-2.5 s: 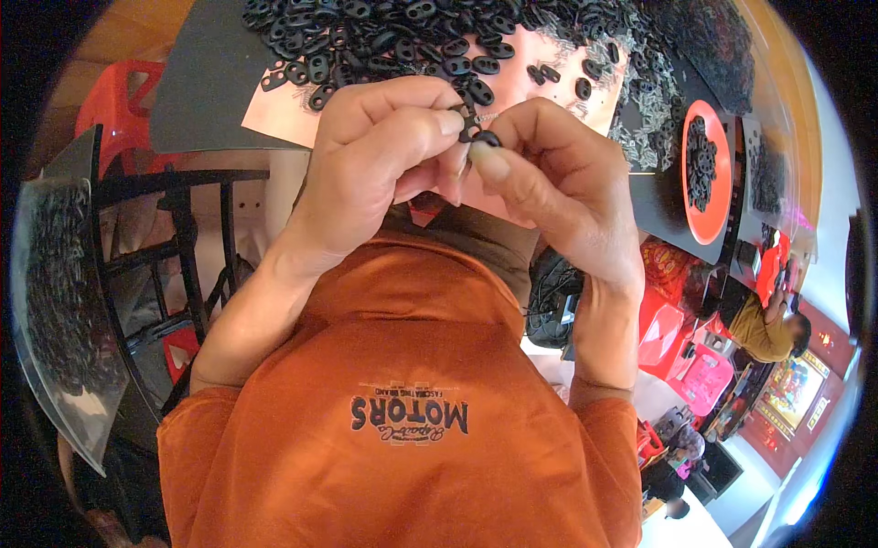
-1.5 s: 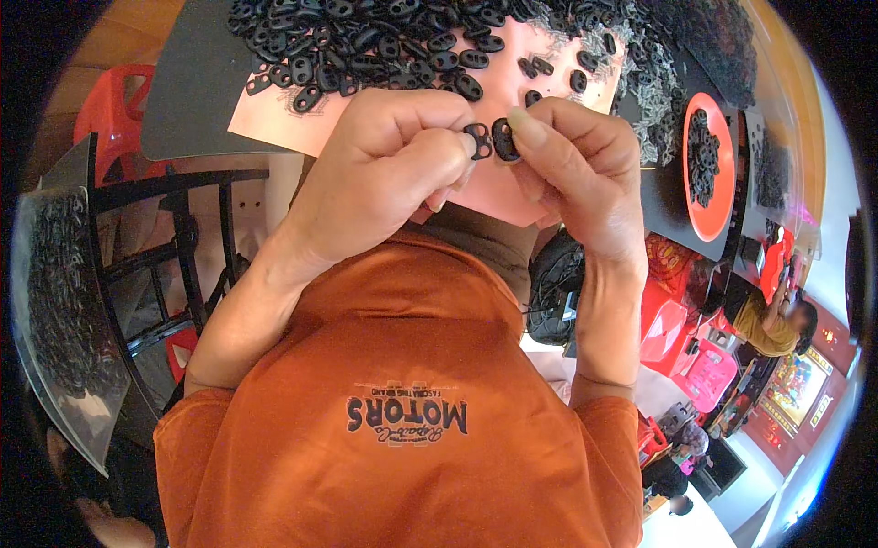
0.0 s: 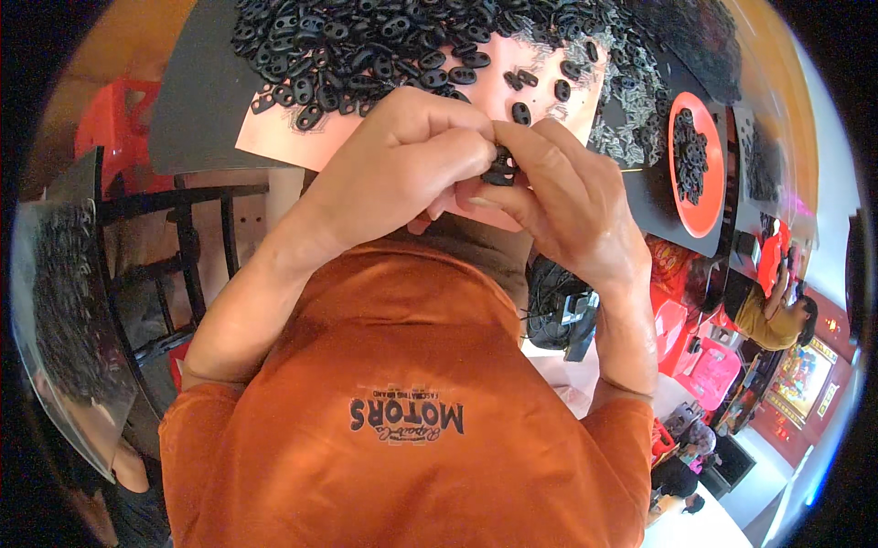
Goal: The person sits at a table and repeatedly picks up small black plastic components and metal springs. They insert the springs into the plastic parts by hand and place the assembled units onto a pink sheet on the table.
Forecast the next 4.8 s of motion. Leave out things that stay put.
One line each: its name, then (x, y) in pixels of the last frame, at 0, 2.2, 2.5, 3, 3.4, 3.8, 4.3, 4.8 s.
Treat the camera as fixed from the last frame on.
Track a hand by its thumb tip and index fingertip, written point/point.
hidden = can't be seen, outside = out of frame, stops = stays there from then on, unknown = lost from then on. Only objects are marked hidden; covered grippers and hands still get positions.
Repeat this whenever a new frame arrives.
black plastic cord lock plunger: (498, 159) hidden (490, 175) hidden hidden hidden hidden hidden
black oval cord lock housing: (501, 174) hidden (491, 182) (551, 159) hidden hidden hidden hidden
black plastic cord lock plunger: (528, 78) (528, 78) (528, 78) (528, 78) (528, 78) (528, 78) (528, 72) (501, 114)
left hand: (480, 143)/(466, 188) (473, 155)/(433, 191) (474, 160)/(439, 201) (492, 163)/(464, 199) (494, 182)/(455, 205) (491, 187)/(448, 200) (489, 188)/(451, 203) (499, 130)/(476, 169)
right hand: (479, 200)/(499, 130) (454, 200)/(487, 173) (515, 186)/(519, 164) (571, 161)/(569, 158) (719, 154)/(722, 156) (580, 115)/(576, 99) (546, 90)/(544, 70) (525, 130)/(523, 114)

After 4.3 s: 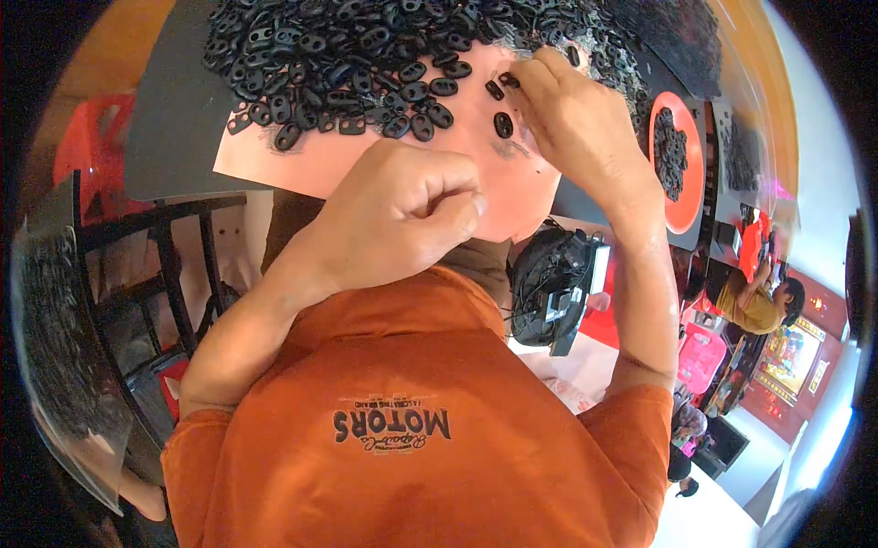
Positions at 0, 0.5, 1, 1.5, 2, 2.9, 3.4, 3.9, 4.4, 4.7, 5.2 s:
black plastic cord lock plunger: (509, 79) (485, 129) (444, 132) (456, 158) (466, 181) (468, 172) (451, 140) (456, 148) (455, 171) (457, 173) (466, 157)
left hand: (474, 203)/(436, 220) (483, 146)/(459, 184) (423, 121)/(454, 142) (449, 211)/(447, 217) (453, 188)/(426, 201) (454, 179)/(423, 198) (443, 141)/(450, 168) (439, 149)/(445, 176) (442, 170)/(420, 193) (448, 173)/(430, 194) (452, 153)/(445, 185)
right hand: (527, 97)/(525, 76) (508, 143)/(507, 128) (469, 183)/(485, 152) (473, 203)/(489, 195) (553, 104)/(547, 83) (539, 55)/(549, 50) (497, 120)/(499, 117) (494, 143)/(500, 135) (475, 168)/(487, 154) (475, 161)/(490, 149) (500, 132)/(498, 143)

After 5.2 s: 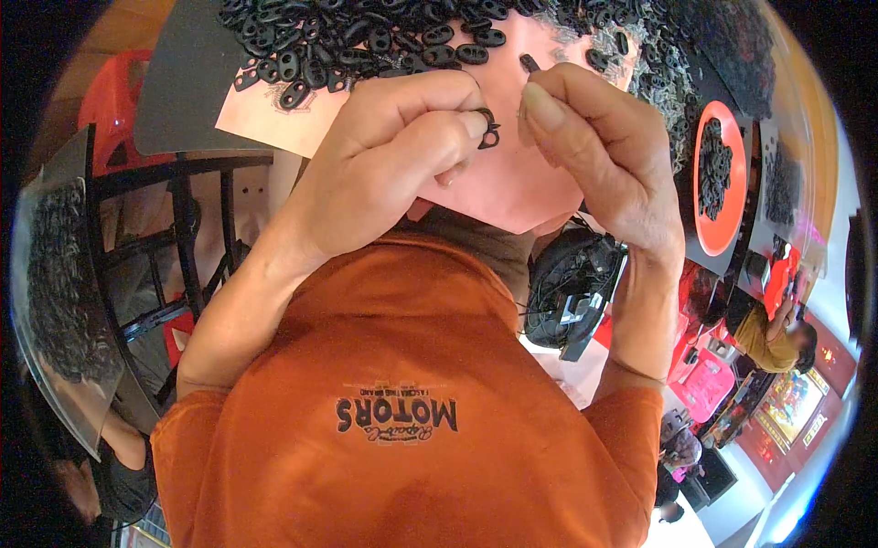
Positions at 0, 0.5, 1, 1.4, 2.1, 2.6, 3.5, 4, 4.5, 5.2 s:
black plastic cord lock plunger: (487, 129) (492, 137) (489, 131) (490, 123) (488, 121) (491, 129) (463, 118) (465, 117) (471, 129) (479, 137)
black oval cord lock housing: (533, 99) (533, 99) (533, 99) (533, 99) (533, 99) (533, 99) (533, 99) (509, 90) (542, 114) (508, 124)
small metal spring: hidden hidden hidden (511, 120) (510, 123) (509, 125) (481, 113) (482, 111) (490, 123) (499, 134)
left hand: (470, 123)/(460, 159) (478, 133)/(464, 166) (481, 130)/(485, 153) (483, 122)/(477, 152) (482, 123)/(479, 151) (485, 130)/(488, 150) (447, 115)/(432, 154) (444, 115)/(439, 156) (460, 122)/(457, 156) (470, 132)/(455, 166)
right hand: (530, 105)/(527, 119) (507, 113)/(514, 143) (498, 109)/(508, 135) (535, 117)/(527, 122) (506, 119)/(513, 113) (572, 123)/(571, 113) (550, 81)/(560, 72) (514, 102)/(530, 89) (560, 82)/(543, 122) (523, 99)/(506, 125)

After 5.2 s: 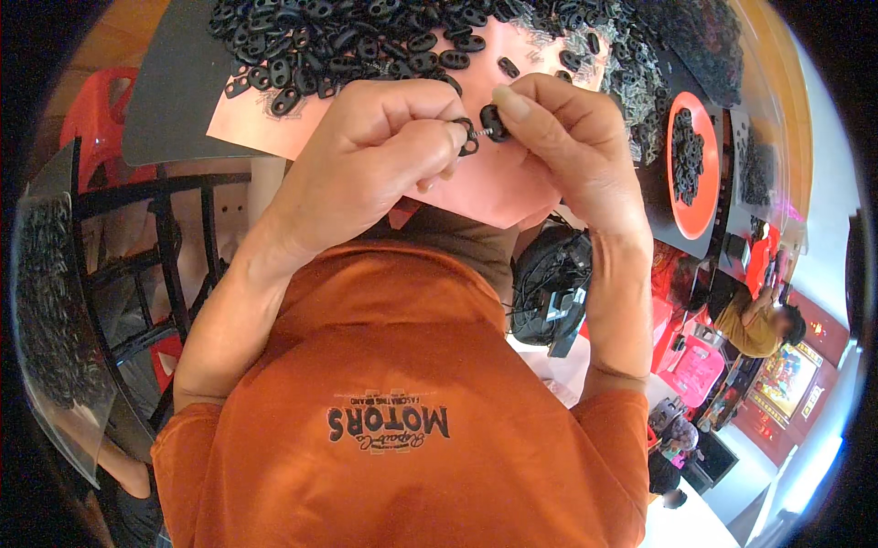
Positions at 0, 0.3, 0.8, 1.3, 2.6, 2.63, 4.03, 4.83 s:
black plastic cord lock plunger: (466, 137) (458, 123) (428, 113) (443, 132) (468, 143) (468, 144) (479, 143) (481, 153)
black oval cord lock housing: (494, 123) (467, 120) (432, 124) (487, 123) (484, 145) (484, 145) (481, 160) (484, 171)
small metal spring: (484, 133) (475, 119) (441, 104) (461, 127) hidden hidden hidden hidden
left hand: (458, 132)/(444, 165) (449, 119)/(450, 149) (410, 102)/(420, 146) (431, 120)/(430, 154) (458, 153)/(440, 176) (459, 152)/(443, 175) (465, 128)/(433, 172) (463, 147)/(414, 180)
right hand: (505, 100)/(489, 126) (478, 105)/(468, 91) (457, 131)/(455, 113) (515, 98)/(493, 126) (499, 126)/(491, 146) (499, 125)/(491, 146) (459, 183)/(487, 128) (442, 192)/(480, 163)

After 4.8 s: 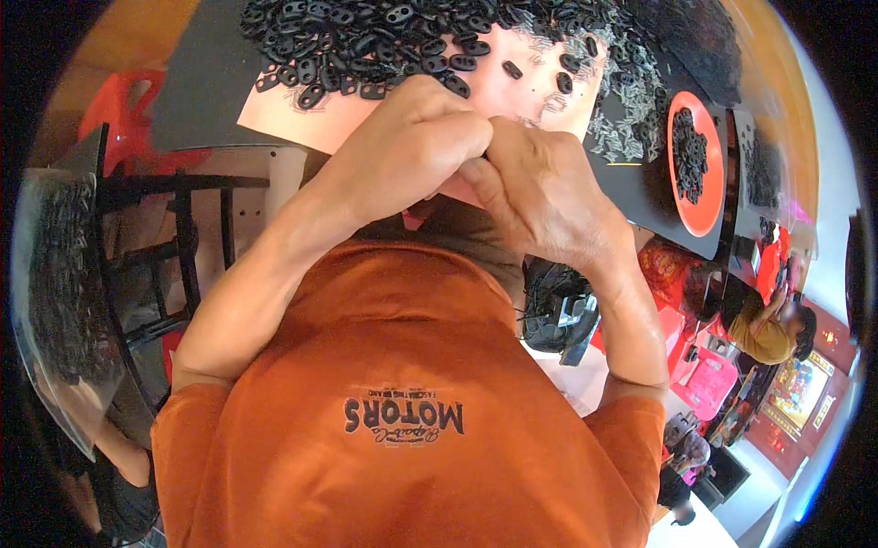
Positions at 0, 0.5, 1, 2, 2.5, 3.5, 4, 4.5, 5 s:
black plastic cord lock plunger: (512, 68) (512, 68) (512, 68) (512, 68) (512, 102) (497, 135) (485, 127) stops
left hand: (470, 135)/(426, 166) (474, 130)/(443, 172) (470, 142)/(445, 178) (477, 162)/(439, 182) (484, 131)/(470, 157) (478, 145)/(457, 146) (479, 129)/(449, 146) (468, 128)/(442, 148) (468, 128)/(441, 148)
right hand: (452, 176)/(487, 153) (475, 184)/(508, 134) (484, 178)/(501, 161) (536, 82)/(536, 63) (525, 115)/(525, 107) (525, 137)/(524, 125) (559, 69)/(558, 57) (555, 66)/(546, 46) (561, 61)/(541, 33)

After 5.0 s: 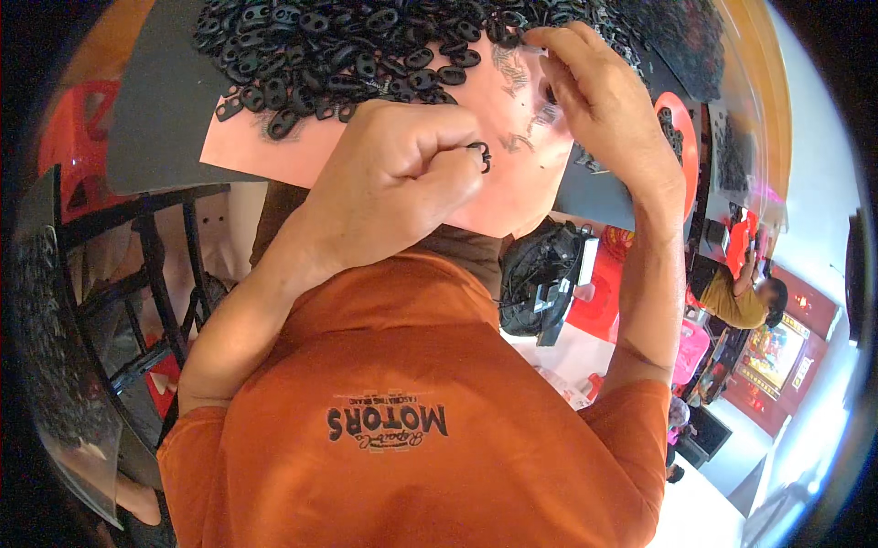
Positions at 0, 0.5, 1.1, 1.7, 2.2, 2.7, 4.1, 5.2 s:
black plastic cord lock plunger: (480, 158) (480, 157) (478, 156) (477, 154) (477, 155) (476, 155) (478, 153) (486, 131)
black oval cord lock housing: hidden (511, 70) (531, 66) (529, 61) (527, 56) (527, 56) hidden hidden
left hand: (465, 159)/(435, 180) (466, 160)/(441, 178) (464, 157)/(443, 179) (468, 157)/(427, 174) (468, 157)/(427, 174) (464, 155)/(458, 172) (466, 155)/(444, 180) (482, 132)/(475, 154)
right hand: (555, 72)/(535, 40) (534, 70)/(532, 58) (535, 72)/(550, 64) (523, 90)/(526, 78) (532, 97)/(525, 75) (533, 105)/(529, 84) (522, 96)/(524, 85) (532, 81)/(538, 109)

